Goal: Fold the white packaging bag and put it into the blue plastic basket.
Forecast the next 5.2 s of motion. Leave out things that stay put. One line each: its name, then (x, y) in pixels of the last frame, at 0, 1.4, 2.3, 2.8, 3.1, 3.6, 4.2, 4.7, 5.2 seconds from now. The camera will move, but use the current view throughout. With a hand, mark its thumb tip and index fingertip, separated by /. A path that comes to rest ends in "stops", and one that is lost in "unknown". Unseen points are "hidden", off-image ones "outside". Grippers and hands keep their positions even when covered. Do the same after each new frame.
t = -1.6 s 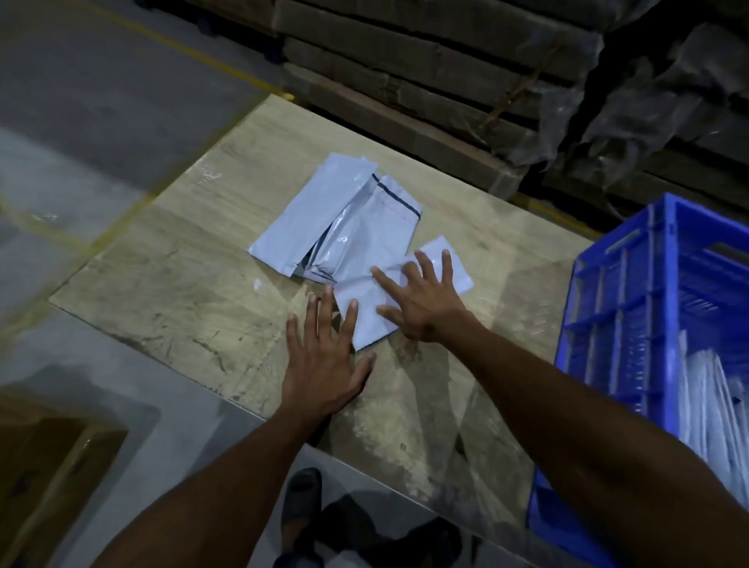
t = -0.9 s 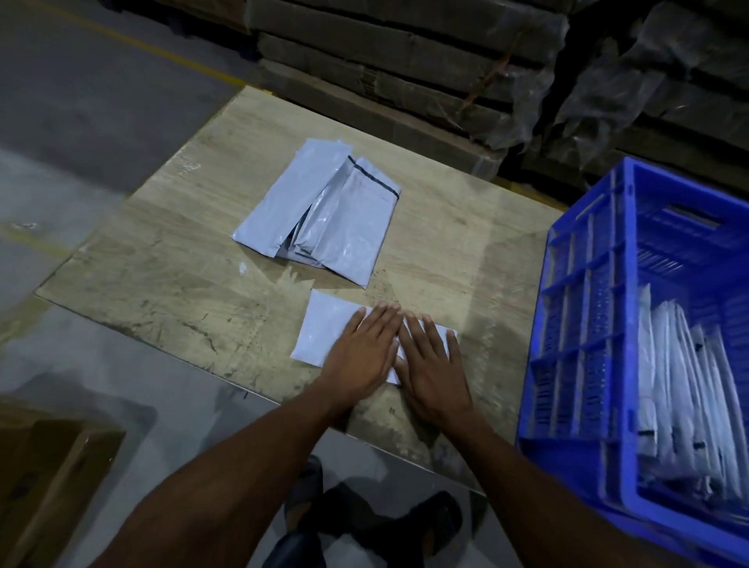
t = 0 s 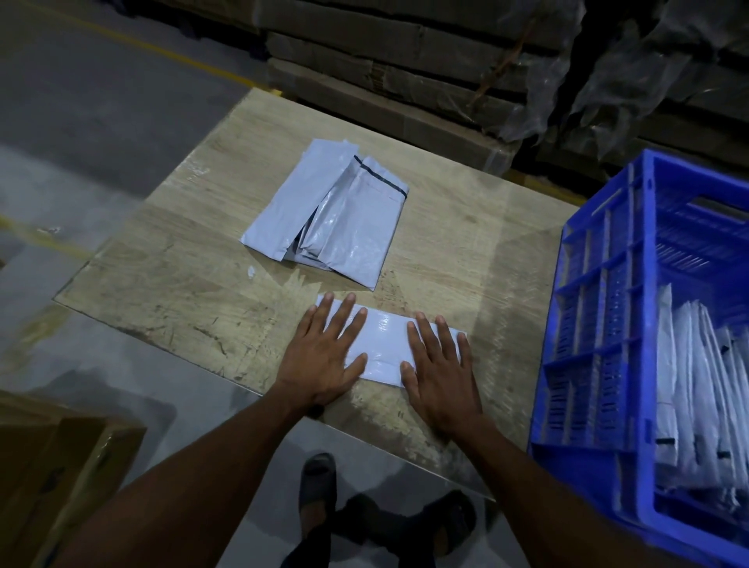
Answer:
white packaging bag: (386, 347) (393, 350) (388, 344) (395, 344) (400, 321) (400, 343) (394, 364) stops
left hand: (361, 354)/(357, 309) (361, 348)/(357, 309) (371, 362)/(355, 311) (351, 358)/(363, 325) (355, 352)/(334, 302) (365, 358)/(349, 305) (362, 358)/(365, 322) (362, 358)/(364, 317) (369, 360)/(367, 316)
right hand: (407, 364)/(415, 326) (410, 368)/(426, 331) (414, 388)/(410, 378) (396, 396)/(392, 387) (426, 356)/(412, 336) (441, 336)/(422, 332) (375, 365)/(380, 333) (415, 378)/(447, 336) (405, 392)/(425, 340)

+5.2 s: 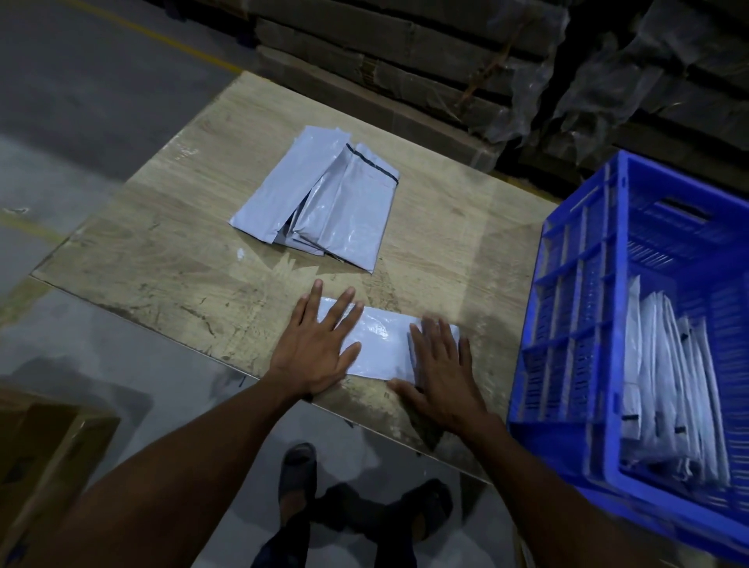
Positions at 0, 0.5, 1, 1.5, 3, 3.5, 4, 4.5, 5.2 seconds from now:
white packaging bag: (385, 345) (382, 331) (389, 311) (634, 215) outside outside hidden hidden hidden
white packaging bag: (360, 208) (360, 208) (360, 208) (360, 208) (360, 208) (360, 208) (360, 208) (378, 232) (376, 335)
left hand: (357, 343)/(356, 301) (355, 366)/(361, 329) (360, 326)/(353, 279) (437, 357)/(432, 319) (502, 368)/(499, 338) (382, 340)/(377, 319) (342, 321)/(327, 289) (346, 321)/(326, 279) (374, 330)/(369, 314)
right hand: (392, 374)/(412, 325) (393, 361)/(394, 355) (411, 363)/(402, 349) (632, 253)/(629, 224) (723, 411)/(720, 409) (544, 255)/(532, 239) (394, 266)/(369, 242) (389, 263)/(368, 232) (381, 346)/(384, 325)

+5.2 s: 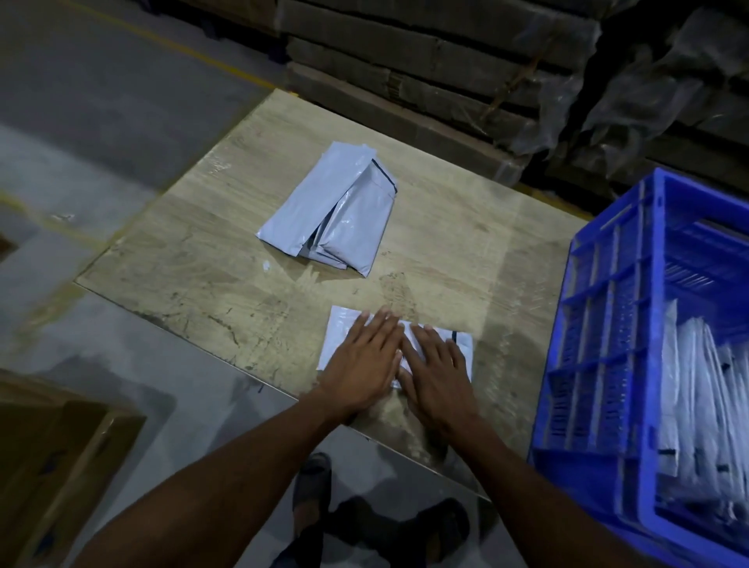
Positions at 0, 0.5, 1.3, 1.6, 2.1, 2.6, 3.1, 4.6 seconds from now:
white packaging bag: (396, 350) (398, 350) (401, 352) (399, 352) (402, 352) (402, 354) (411, 344) (407, 363)
left hand: (394, 346)/(389, 328) (389, 350)/(389, 321) (368, 351)/(368, 313) (367, 351)/(368, 313) (371, 351)/(369, 313) (376, 363)/(368, 316) (365, 356)/(370, 328) (373, 360)/(375, 320)
right hand: (400, 363)/(404, 340) (401, 361)/(409, 329) (419, 352)/(441, 320) (395, 361)/(406, 325) (381, 355)/(386, 324) (397, 388)/(398, 350) (408, 402)/(385, 386) (381, 366)/(385, 341)

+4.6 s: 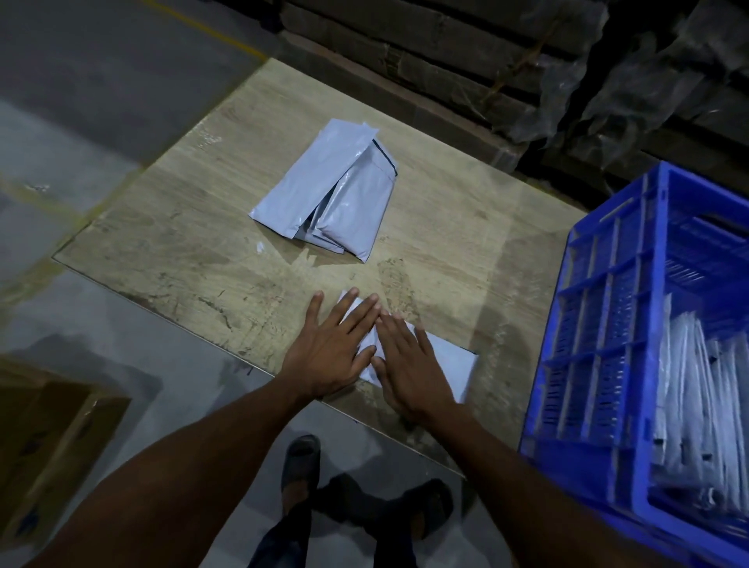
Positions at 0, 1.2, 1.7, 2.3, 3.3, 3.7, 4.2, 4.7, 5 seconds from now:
white packaging bag: (404, 350) (399, 360) (405, 359) (427, 361) outside outside outside outside outside
left hand: (370, 346)/(372, 306) (374, 354)/(380, 310) (380, 366)/(386, 307) (383, 341)/(401, 310) (518, 396)/(505, 364) (516, 396)/(517, 355) (506, 398)/(510, 355) (513, 397)/(506, 362) (513, 397)/(505, 361)
right hand: (378, 353)/(382, 328) (400, 372)/(423, 334) (397, 395)/(398, 388) (426, 391)/(417, 374) outside outside outside/(742, 421) (678, 423)/(717, 387) (673, 404)/(697, 376)

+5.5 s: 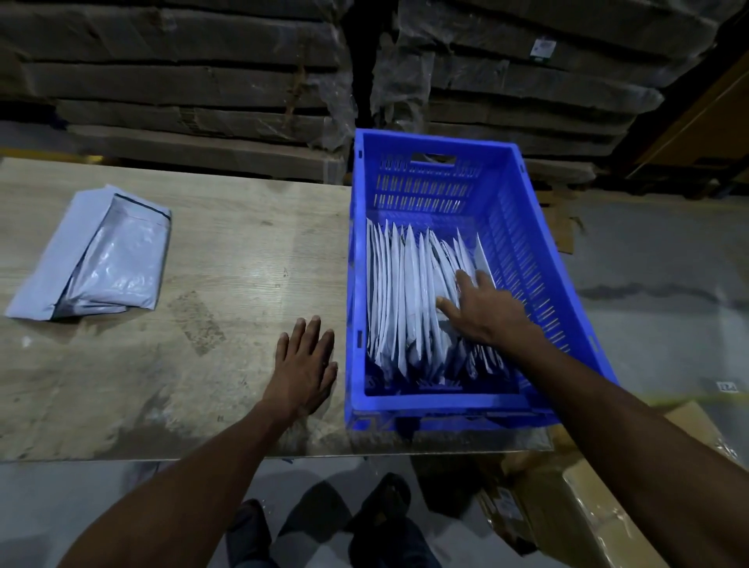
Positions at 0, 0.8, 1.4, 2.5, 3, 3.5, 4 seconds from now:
white packaging bag: (122, 254) (122, 254) (134, 261) (219, 346) (222, 347) (214, 352) (219, 356)
left hand: (334, 366)/(327, 338) (159, 367)/(143, 350) (162, 362)/(128, 334) (187, 356)/(179, 324) (191, 358)/(182, 329) (184, 355)/(179, 326) (219, 349)/(215, 321)
right hand: (440, 298)/(464, 275) (183, 279)/(192, 269) (163, 283)/(103, 273) (201, 346)/(199, 317) (200, 350)/(203, 322) (219, 332)/(224, 313) (233, 344)/(231, 322)

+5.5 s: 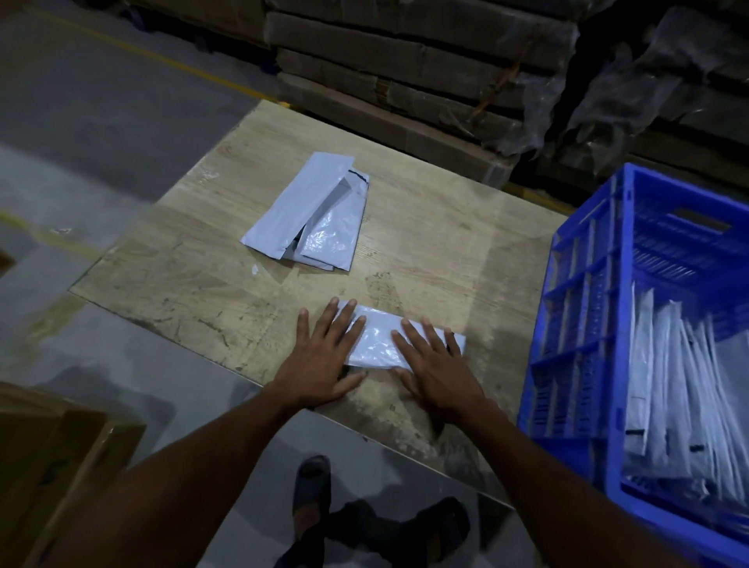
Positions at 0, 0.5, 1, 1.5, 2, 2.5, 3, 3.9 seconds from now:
white packaging bag: (392, 341) (389, 329) (406, 317) (393, 356) (389, 356) (386, 355) (390, 357) (394, 355)
left hand: (364, 368)/(358, 315) (350, 346)/(345, 300) (344, 345)/(335, 301) (357, 357)/(351, 310) (359, 362)/(359, 323) (397, 356)/(392, 328) (380, 361)/(368, 324) (379, 360)/(375, 324)
right hand: (395, 367)/(398, 340) (399, 370)/(389, 360) (449, 344)/(414, 325) (386, 373)/(375, 353) (389, 363)/(403, 330) (411, 357)/(418, 329) (411, 358)/(418, 331) (400, 387)/(422, 328)

